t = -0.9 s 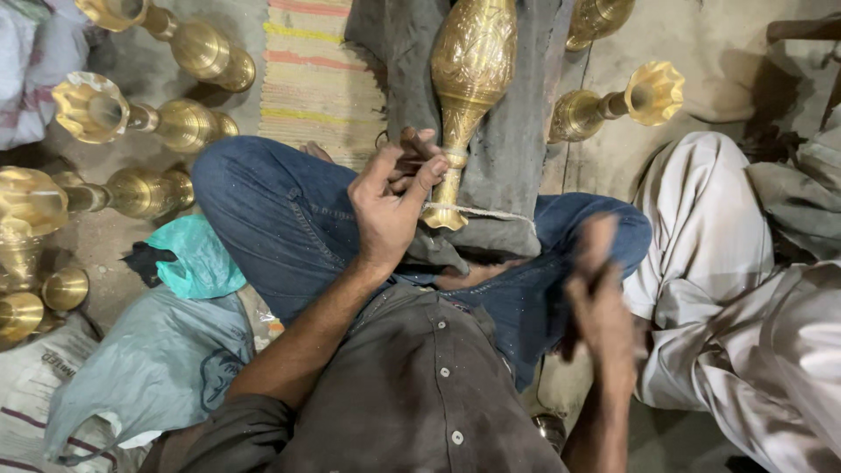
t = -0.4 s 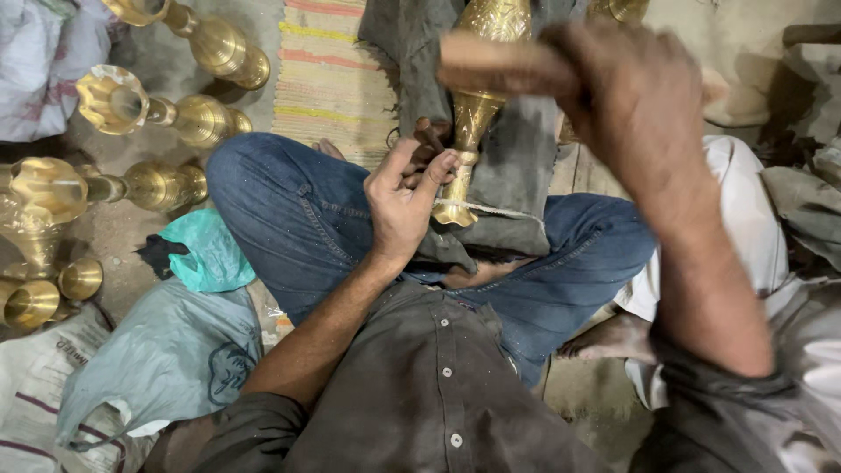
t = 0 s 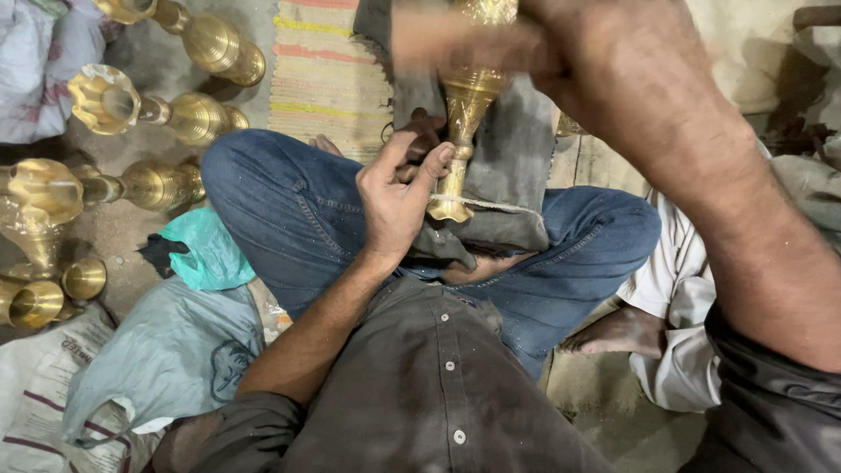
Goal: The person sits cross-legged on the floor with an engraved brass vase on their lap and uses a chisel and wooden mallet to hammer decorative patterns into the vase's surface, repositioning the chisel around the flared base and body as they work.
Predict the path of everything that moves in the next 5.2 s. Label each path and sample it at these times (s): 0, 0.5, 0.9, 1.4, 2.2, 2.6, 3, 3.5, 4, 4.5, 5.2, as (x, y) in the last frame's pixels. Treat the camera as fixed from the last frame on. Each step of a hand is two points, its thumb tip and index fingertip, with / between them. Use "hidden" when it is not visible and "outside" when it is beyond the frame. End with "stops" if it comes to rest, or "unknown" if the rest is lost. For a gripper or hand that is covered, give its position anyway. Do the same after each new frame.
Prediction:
wooden mallet stick: (545, 42) (577, 61) (580, 73) (590, 77) (591, 90) (581, 87) (598, 103) (582, 90) (620, 110) (597, 120) (610, 125)
small metal chisel: (426, 131) (434, 136) (439, 141) (446, 147) (451, 150) (454, 147) (454, 154) (457, 153) (458, 157) (459, 163) (466, 169)
left hand: (445, 152)/(433, 125) (451, 153)/(440, 129) (456, 155)/(441, 128) (460, 161)/(448, 131) (465, 163)/(452, 138) (471, 169)/(455, 144) (470, 167)/(456, 151) (472, 170)/(456, 150) (474, 169)/(461, 152) (473, 177)/(457, 165) (479, 179)/(465, 169)
right hand: (535, 60)/(548, 43) (533, 66)/(547, 46) (547, 64)/(553, 47) (561, 72)/(567, 55) (581, 87)/(575, 66) (589, 94)/(579, 73) (582, 106)/(585, 78) (582, 110)/(591, 82) (614, 108)/(605, 91) (589, 120)/(596, 96) (615, 127)/(613, 106)

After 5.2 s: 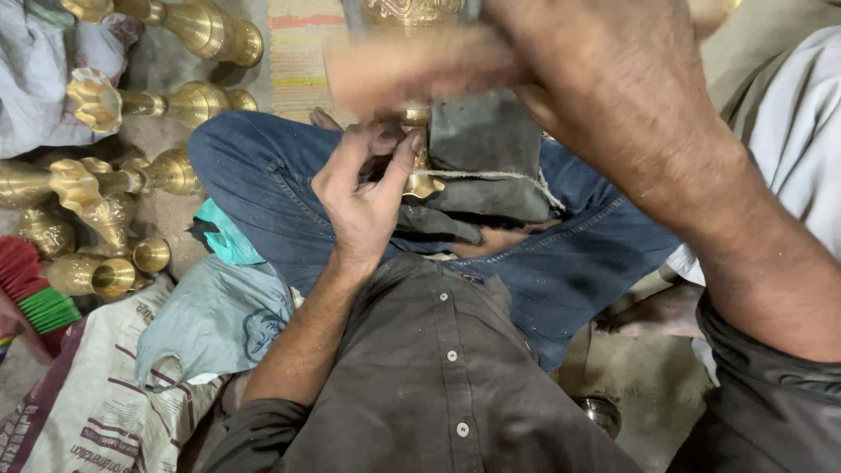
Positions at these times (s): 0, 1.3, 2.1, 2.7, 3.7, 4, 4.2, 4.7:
wooden mallet stick: (526, 47) (541, 72) (562, 92) (559, 93) (563, 105) (581, 121) (518, 147) (446, 189)
small metal chisel: (392, 130) (412, 130) hidden hidden hidden hidden (324, 130) (331, 127)
left hand: (411, 140)/(389, 130) (427, 146)/(407, 135) (427, 148)/(408, 125) (430, 152)/(413, 140) (430, 171)/(417, 153) (424, 171)/(422, 148) (363, 139)/(346, 132) (349, 151)/(349, 135)
right hand: (539, 48)/(518, 19) (562, 83)/(565, 58) (571, 98)/(580, 68) (557, 101)/(565, 71) (561, 105)/(575, 88) (570, 108)/(572, 95) (515, 165)/(525, 125) (425, 209)/(435, 172)

